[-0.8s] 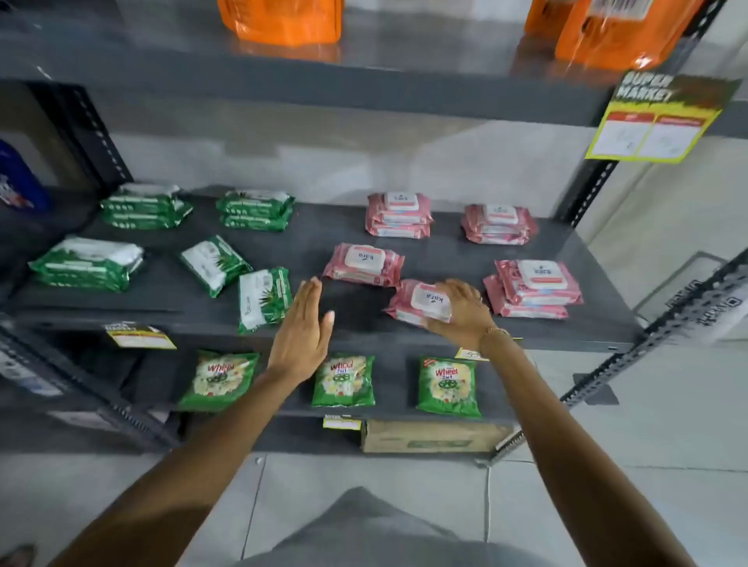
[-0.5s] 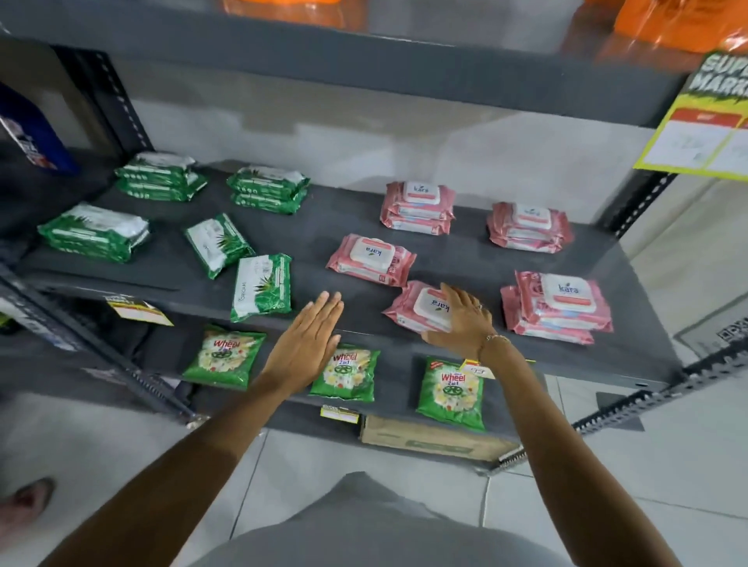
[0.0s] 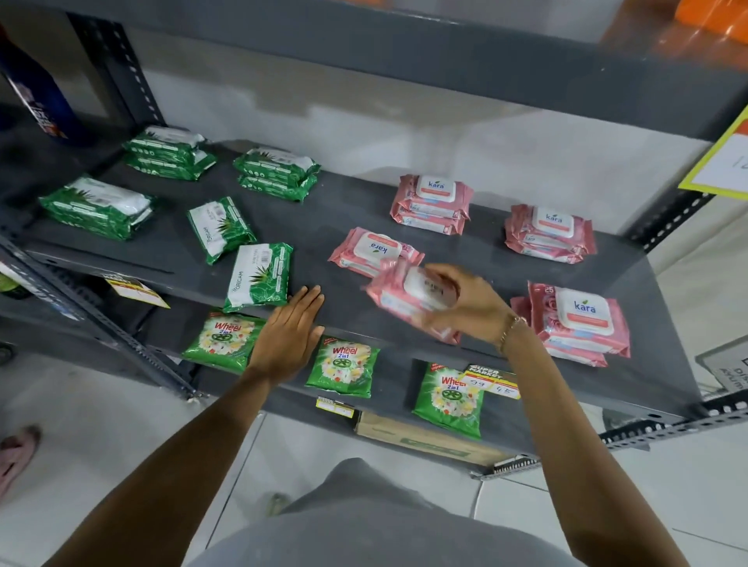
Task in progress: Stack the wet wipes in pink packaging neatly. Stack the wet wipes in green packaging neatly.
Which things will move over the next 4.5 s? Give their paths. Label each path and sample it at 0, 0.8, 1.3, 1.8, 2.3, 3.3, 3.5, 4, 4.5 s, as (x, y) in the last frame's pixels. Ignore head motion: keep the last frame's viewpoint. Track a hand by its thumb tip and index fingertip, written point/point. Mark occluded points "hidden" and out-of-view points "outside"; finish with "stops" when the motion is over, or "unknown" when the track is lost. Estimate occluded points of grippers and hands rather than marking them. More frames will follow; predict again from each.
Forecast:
pink Kara wet wipes pack: (417, 297) (375, 238) (378, 239) (395, 267) (391, 262) (416, 276) stops
pink Kara wet wipes pack: (375, 253) (375, 253) (372, 265) (389, 295) (399, 291) (409, 307) (408, 308) (390, 304) (390, 304)
green wet wipes pack: (258, 276) (258, 276) (258, 276) (258, 276) (258, 276) (258, 276) (258, 276) (258, 276) (245, 270)
left hand: (323, 321)/(318, 299) (321, 325)/(316, 304) (349, 240)/(363, 268) (393, 240)/(391, 264) (367, 262)/(369, 287) (392, 266)/(395, 282) (392, 266)/(395, 282) (265, 244)/(271, 232) (138, 281)/(141, 260)
right hand: (416, 322)/(422, 271) (367, 253)/(389, 221) (382, 225)/(388, 241) (394, 269)/(400, 277) (403, 239)/(407, 259) (437, 279)/(440, 293) (438, 281)/(441, 295) (385, 231)/(403, 216) (223, 277)/(275, 266)

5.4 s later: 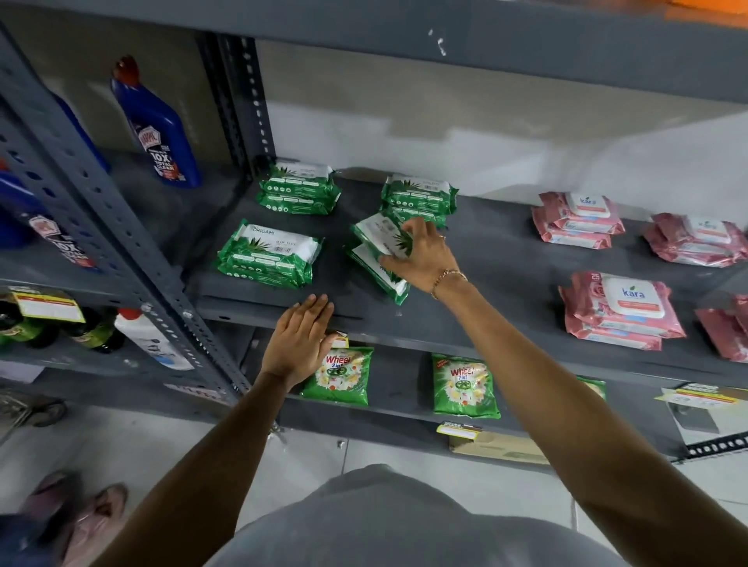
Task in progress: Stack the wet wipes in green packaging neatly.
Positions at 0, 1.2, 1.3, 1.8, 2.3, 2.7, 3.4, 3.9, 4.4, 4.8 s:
green wet wipes pack: (387, 240) (413, 268) stops
green wet wipes pack: (378, 271) (418, 297) (418, 296) (409, 297) (408, 298) (408, 298) (408, 297) (415, 299) stops
left hand: (333, 326)/(324, 306) (385, 261)/(349, 262) (385, 271)/(346, 290) (389, 251)/(369, 261) (388, 255)/(366, 264) (389, 253)/(370, 267) (389, 259)/(375, 271) (268, 209)/(254, 207) (238, 235)/(227, 241) (234, 234)/(223, 246)
right hand: (381, 261)/(403, 232) (427, 248)/(468, 256) (429, 237)/(451, 245) (424, 266)/(440, 286) (427, 270)/(438, 290) (426, 271)/(438, 291) (430, 268)/(441, 291) (363, 245)/(360, 236) (294, 262)/(293, 275) (289, 263)/(296, 278)

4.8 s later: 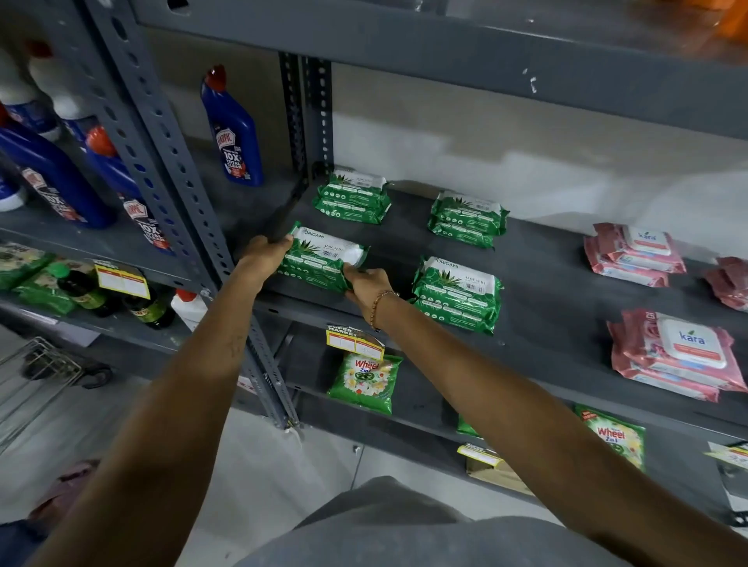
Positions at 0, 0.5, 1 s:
left hand: (290, 234)/(278, 244) (422, 242)/(418, 234) (484, 278)/(468, 253)
right hand: (340, 266)/(343, 281) (489, 267)/(481, 262) (662, 318)/(653, 321)

